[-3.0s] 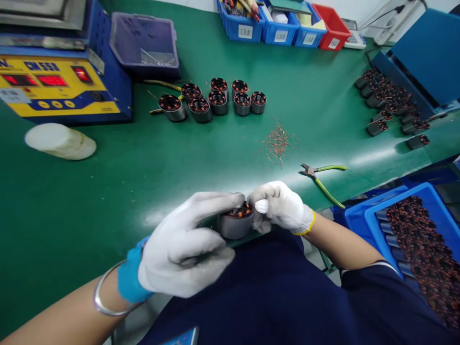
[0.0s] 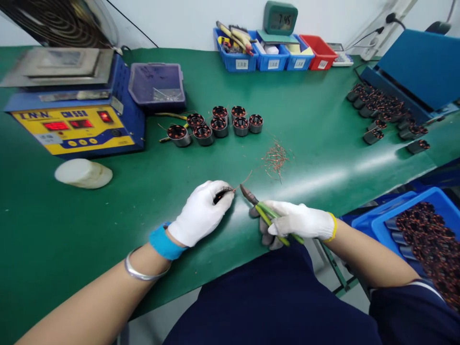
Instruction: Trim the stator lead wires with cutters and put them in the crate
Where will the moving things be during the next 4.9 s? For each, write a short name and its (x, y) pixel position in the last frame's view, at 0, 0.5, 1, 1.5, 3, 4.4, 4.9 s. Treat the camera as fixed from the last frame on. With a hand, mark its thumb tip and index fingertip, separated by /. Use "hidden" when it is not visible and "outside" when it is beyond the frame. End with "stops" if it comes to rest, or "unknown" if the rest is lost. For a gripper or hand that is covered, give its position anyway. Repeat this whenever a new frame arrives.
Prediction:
copper-wound stator: (221, 196) (222, 196) (228, 202) (235, 209) (240, 190) (238, 211) (237, 213)
green-handled cutters: (261, 207) (257, 209) (291, 191) (313, 186) stops
right hand: (268, 235)/(254, 216) (259, 231)/(251, 220) (289, 207)/(293, 190) (245, 213)/(236, 186) (237, 193)/(236, 174) (236, 233)/(234, 201) (228, 235)/(235, 206)

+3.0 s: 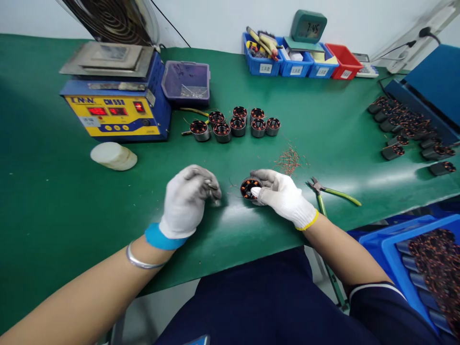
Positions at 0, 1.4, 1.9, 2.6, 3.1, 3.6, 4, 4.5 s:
copper-wound stator: (251, 190) (245, 211) (244, 212) (248, 218) (247, 219) (246, 216) stops
left hand: (216, 180)/(211, 186) (234, 182)/(232, 190) (197, 161)/(197, 170) (254, 224)/(247, 211) (239, 185)/(234, 172) (257, 218)/(241, 179) (240, 198)/(227, 172) (246, 202)/(235, 179)
right hand: (248, 192)/(248, 174) (241, 232)/(242, 200) (234, 232)/(243, 206) (253, 177)/(251, 176) (243, 237)/(247, 208) (282, 176)/(278, 175) (322, 224)/(339, 188) (330, 230)/(339, 187)

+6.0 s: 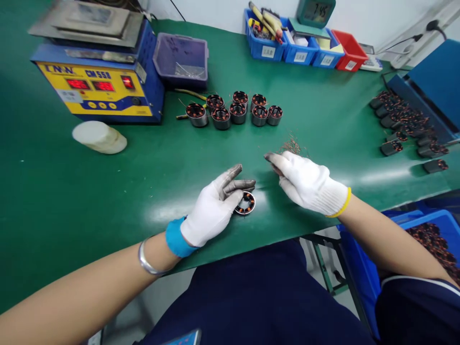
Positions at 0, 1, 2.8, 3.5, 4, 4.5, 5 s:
copper-wound stator: (244, 203) (245, 203) (246, 203) (240, 203) (373, 147) (379, 146) (379, 146)
green-handled cutters: (279, 171) (268, 181) (274, 167) (341, 192) stops
copper-wound stator: (221, 118) (221, 118) (221, 118) (221, 118) (221, 118) (221, 117) (224, 140)
left hand: (248, 190)/(240, 167) (247, 191)/(242, 164) (247, 194)/(237, 159) (214, 168)/(201, 141) (232, 175)/(216, 150) (255, 138)/(235, 111) (236, 152)/(229, 148)
right hand: (284, 177)/(268, 155) (278, 181)/(272, 164) (284, 170)/(286, 160) (244, 218)/(240, 207) (364, 143)/(375, 143) (265, 239)/(256, 204) (251, 209)/(249, 179)

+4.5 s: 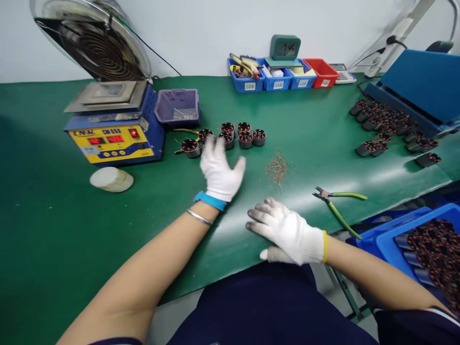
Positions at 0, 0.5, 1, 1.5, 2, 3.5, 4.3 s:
copper-wound stator: (211, 147) (215, 166) (229, 219) (224, 215) (227, 210) (228, 218) (231, 218)
left hand: (241, 160)/(221, 140) (226, 175)/(219, 172) (242, 229)/(214, 185) (228, 226)/(216, 178) (232, 214)/(212, 179) (232, 220)/(236, 209) (233, 219)/(237, 216)
right hand: (260, 255)/(248, 221) (243, 227)/(239, 198) (238, 222)/(236, 199) (241, 201)/(245, 202) (230, 202)/(235, 195) (241, 218)/(240, 215) (245, 219)/(255, 227)

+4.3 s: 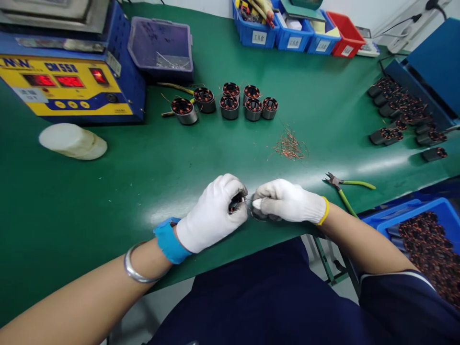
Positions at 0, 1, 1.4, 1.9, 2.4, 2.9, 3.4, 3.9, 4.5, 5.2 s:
copper-wound stator: (237, 201) (242, 205) (240, 204) (243, 206) (237, 205) (248, 218) (249, 221) (247, 227) (243, 217) (241, 217)
left hand: (239, 202)/(244, 200) (241, 207)/(248, 203) (242, 205)/(247, 201) (243, 205)/(248, 206) (233, 208)/(239, 173) (243, 242)/(253, 228) (252, 223)/(255, 217) (238, 206)/(252, 229) (248, 232)/(249, 188) (247, 225)/(252, 203)
right hand: (255, 204)/(264, 213) (270, 206)/(261, 204) (250, 204)/(258, 212) (251, 211)/(255, 211) (249, 209)/(252, 215) (266, 222)/(263, 227) (264, 224)/(266, 231) (265, 226)/(268, 232) (260, 222)/(264, 227) (261, 230)/(258, 201)

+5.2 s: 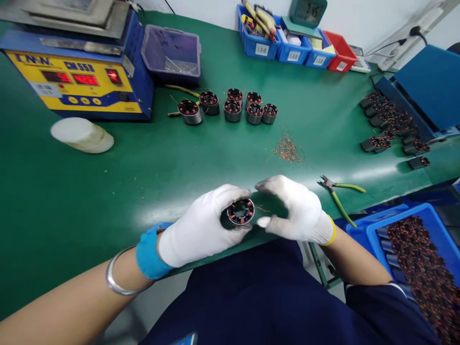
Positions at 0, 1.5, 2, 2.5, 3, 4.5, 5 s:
green-handled cutters: (335, 189) (326, 171) (264, 188) (263, 182) (283, 178) (300, 197) (300, 197)
copper-wound stator: (240, 211) (229, 168) (228, 167) (228, 167) (241, 187) (257, 162) (249, 173)
left hand: (246, 219)/(251, 199) (239, 169)/(238, 171) (240, 168)/(240, 168) (242, 174)/(236, 164) (252, 196)/(251, 173) (213, 140)/(214, 156) unknown
right hand: (259, 223)/(256, 197) (314, 186)/(312, 161) (261, 206)/(249, 188) (260, 194)/(251, 182) (262, 199)/(270, 161) (259, 168)/(260, 148) (252, 181)/(249, 156)

